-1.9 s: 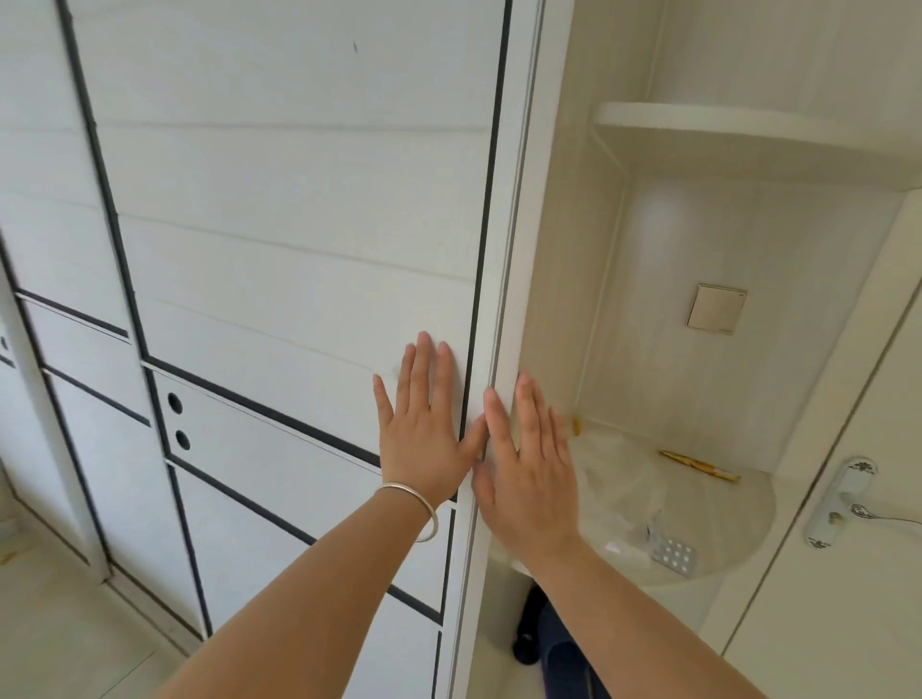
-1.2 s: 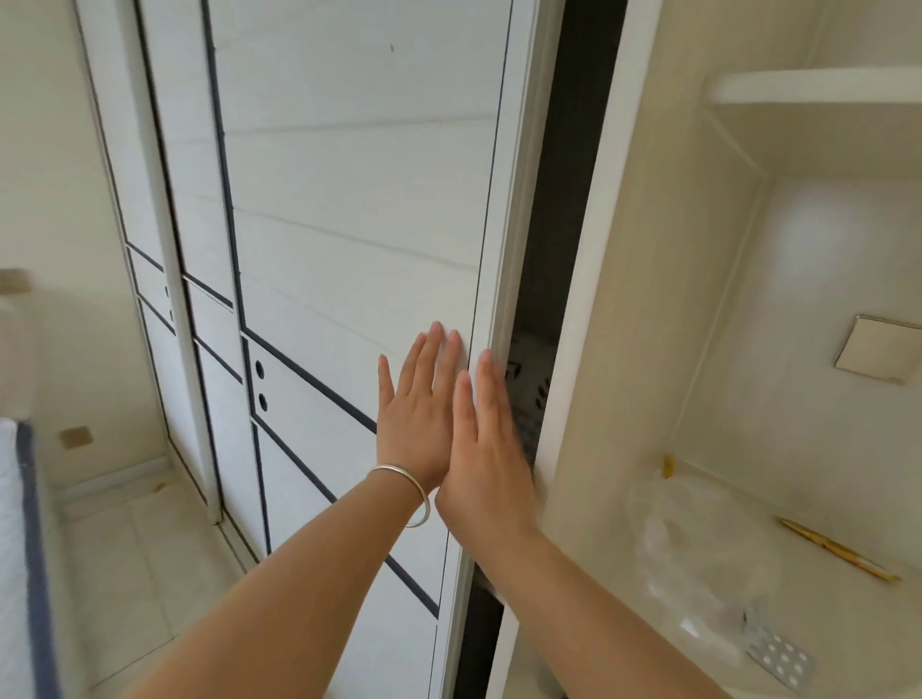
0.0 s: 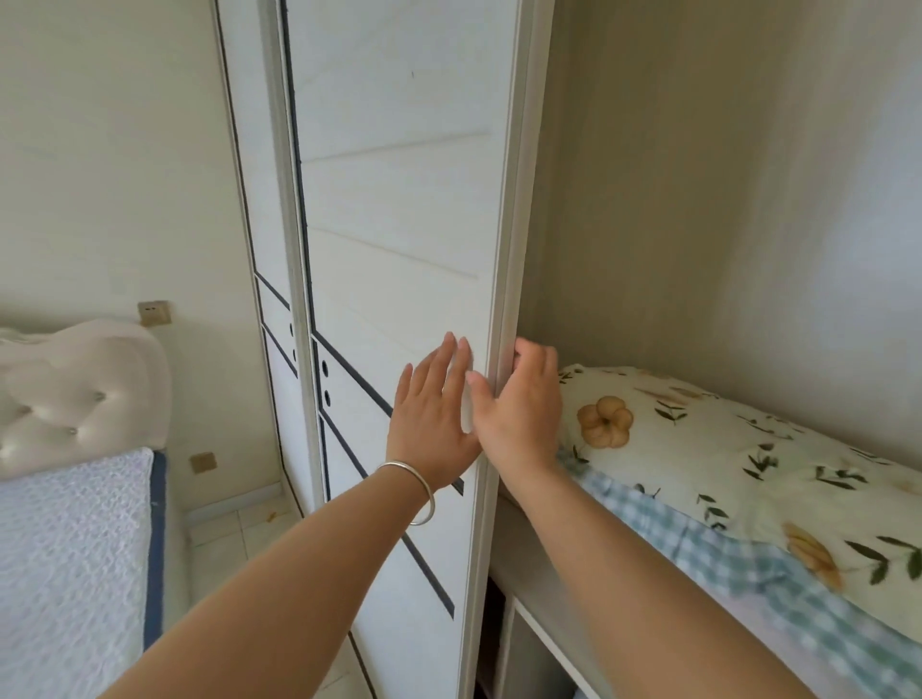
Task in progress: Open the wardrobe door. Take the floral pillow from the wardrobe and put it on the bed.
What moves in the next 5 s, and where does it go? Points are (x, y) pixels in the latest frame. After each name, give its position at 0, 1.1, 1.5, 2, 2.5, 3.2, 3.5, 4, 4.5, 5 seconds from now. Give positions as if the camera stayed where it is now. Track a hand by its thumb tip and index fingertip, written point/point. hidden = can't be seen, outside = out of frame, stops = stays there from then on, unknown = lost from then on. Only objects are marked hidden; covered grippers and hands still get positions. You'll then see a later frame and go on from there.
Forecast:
white sliding wardrobe door: (406, 303) (358, 286) (417, 461) stops
floral pillow: (749, 497) (749, 497) (749, 497) (749, 497) (749, 497) (713, 552) (716, 555) (739, 522) (706, 459) (544, 393)
left hand: (489, 404)/(464, 338) (412, 353)/(399, 313) (438, 451)/(396, 432) (601, 482)/(585, 453) (682, 412)/(630, 385) (668, 429)/(593, 453) (665, 435)/(590, 451) (670, 372)/(595, 373) (597, 341)/(541, 288) (356, 277)/(324, 206)
right hand: (472, 366)/(512, 340) (405, 324)/(436, 311) (431, 380)/(452, 362) (637, 456)/(643, 442) (802, 384)/(822, 368) (728, 404)/(750, 438) (729, 407)/(756, 435) (796, 354)/(818, 390) (874, 301)/(819, 332) (655, 287)/(631, 303)

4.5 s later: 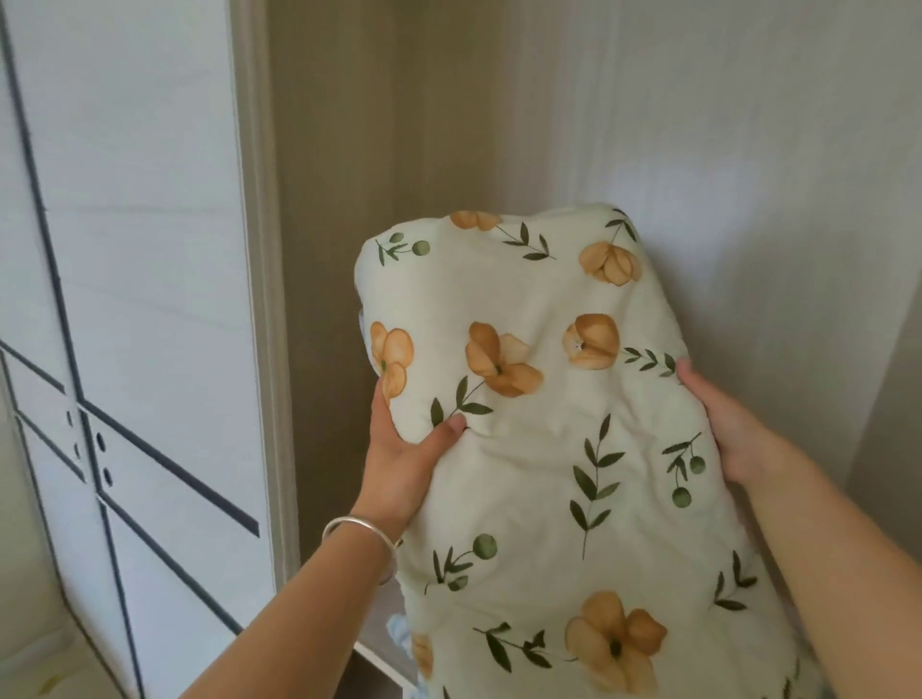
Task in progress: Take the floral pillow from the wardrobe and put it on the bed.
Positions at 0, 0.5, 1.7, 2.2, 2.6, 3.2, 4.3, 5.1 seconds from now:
floral pillow: (562, 483) (191, 593) outside outside outside outside outside outside
left hand: (471, 414)/(407, 360) (187, 401)/(126, 300) outside outside outside outside outside outside
right hand: (665, 355)/(633, 378) (517, 362)/(499, 378) outside outside outside outside outside outside

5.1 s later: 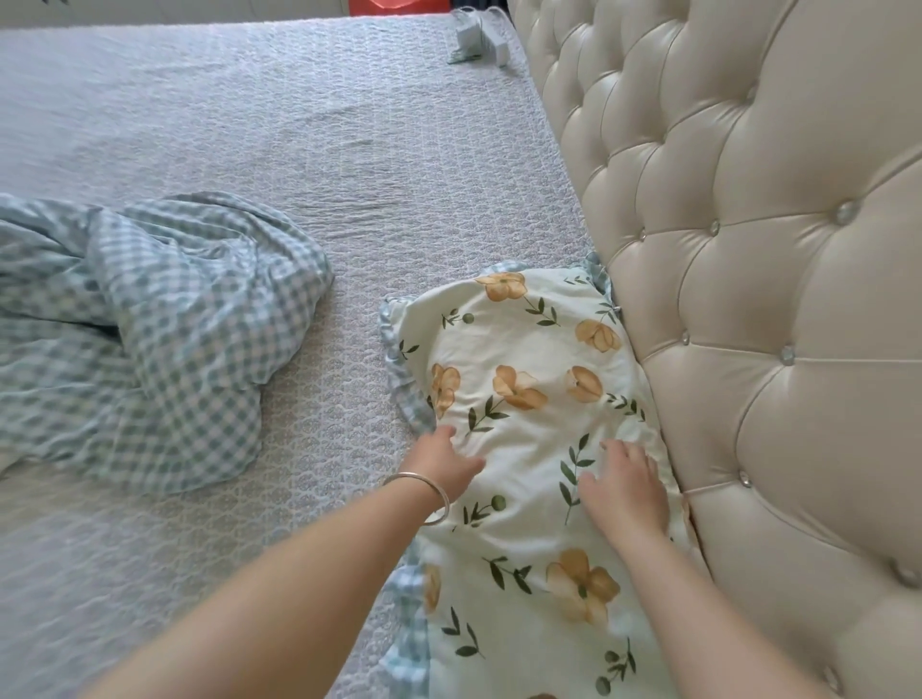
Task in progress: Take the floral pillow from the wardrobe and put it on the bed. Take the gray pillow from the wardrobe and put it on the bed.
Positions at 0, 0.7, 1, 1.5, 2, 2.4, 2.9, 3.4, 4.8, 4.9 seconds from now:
left hand: (482, 457)/(451, 425) outside unknown
right hand: (596, 467)/(608, 436) outside unknown

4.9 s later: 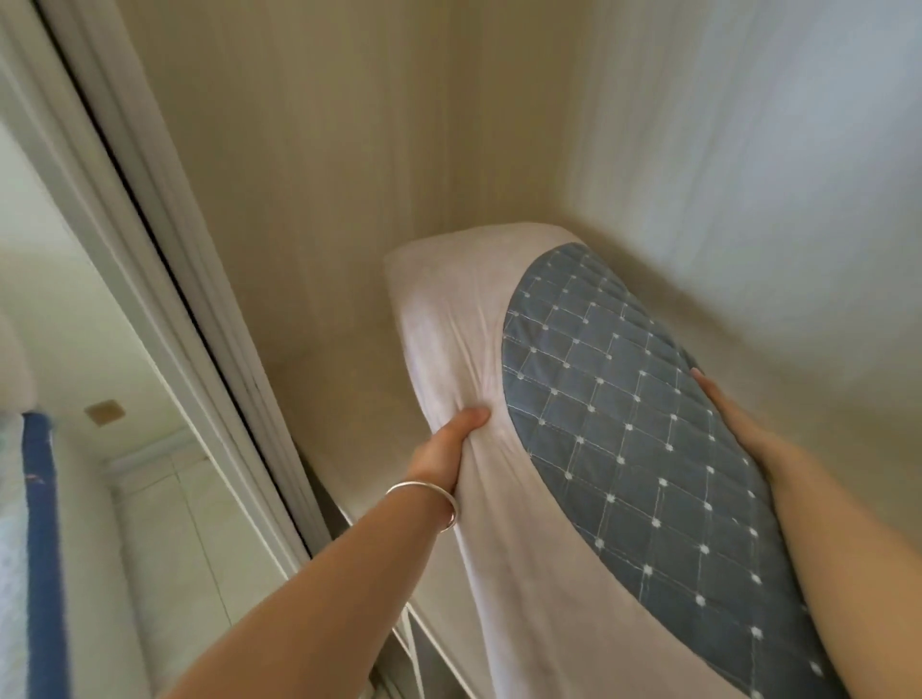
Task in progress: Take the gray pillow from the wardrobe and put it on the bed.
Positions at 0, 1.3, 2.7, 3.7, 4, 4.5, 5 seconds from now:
gray pillow with quilted blue patch: (605, 468) (320, 557) outside outside outside outside outside

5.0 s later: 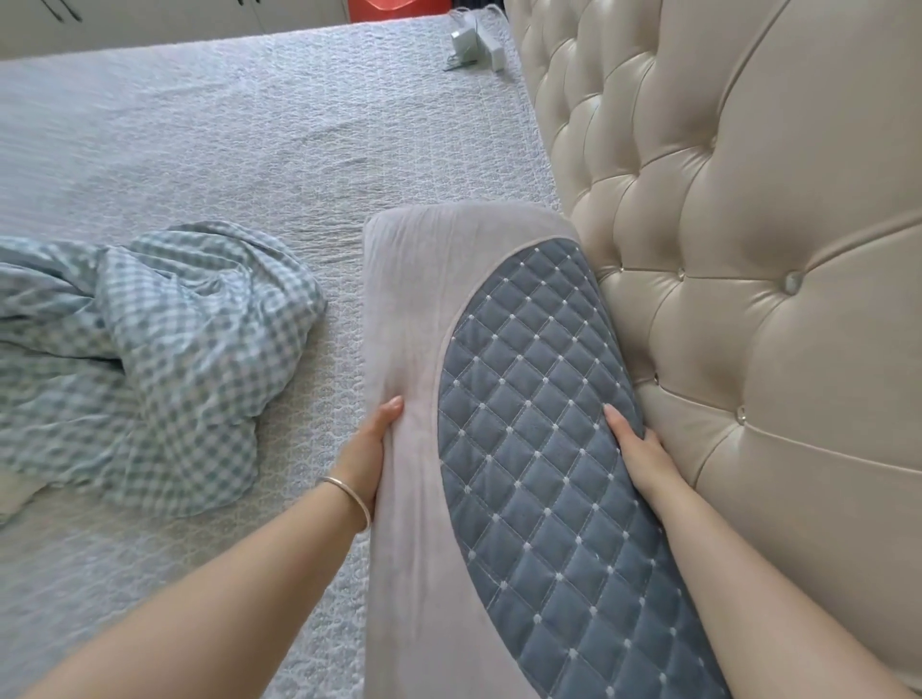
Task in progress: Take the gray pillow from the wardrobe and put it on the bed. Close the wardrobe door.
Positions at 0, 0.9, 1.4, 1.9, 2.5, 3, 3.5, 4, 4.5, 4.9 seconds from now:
gray pillow with quilted blue patch: (519, 468) (508, 497) hidden hidden hidden hidden hidden hidden hidden hidden
left hand: (404, 398)/(418, 415) (405, 448)/(380, 446) outside unknown
right hand: (605, 404)/(627, 421) (594, 466)/(619, 457) outside/(27, 548) unknown

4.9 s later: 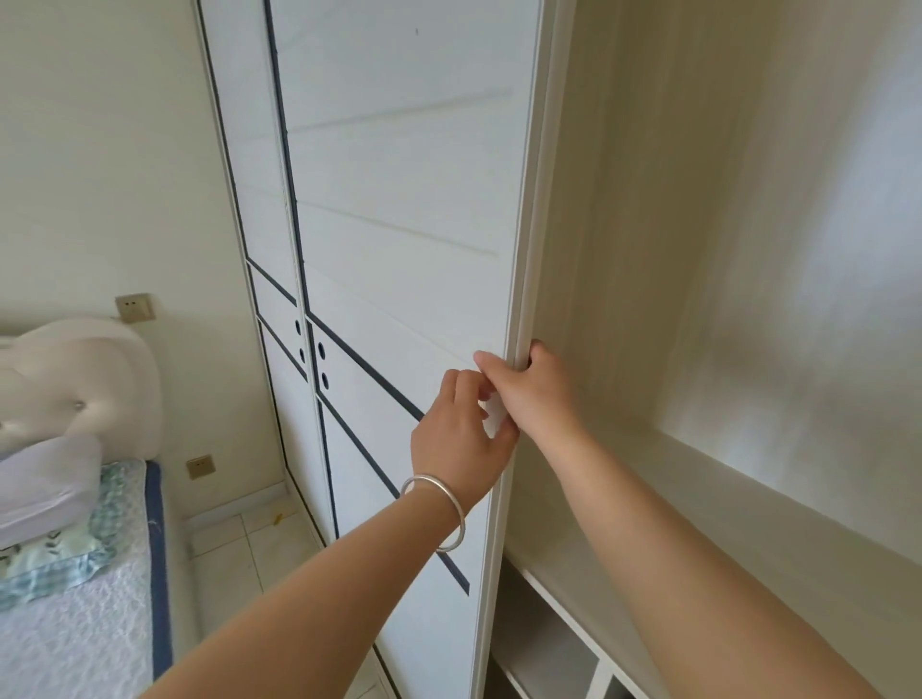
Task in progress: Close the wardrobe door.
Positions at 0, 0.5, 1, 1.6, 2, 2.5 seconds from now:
white sliding wardrobe door: (406, 303) (452, 322) (589, 369) outside outside outside
left hand: (512, 407)/(491, 391) (568, 464)/(569, 460) (876, 661)/(888, 628) outside unknown
right hand: (478, 353)/(511, 377) (567, 421)/(571, 413) (921, 604)/outside unknown

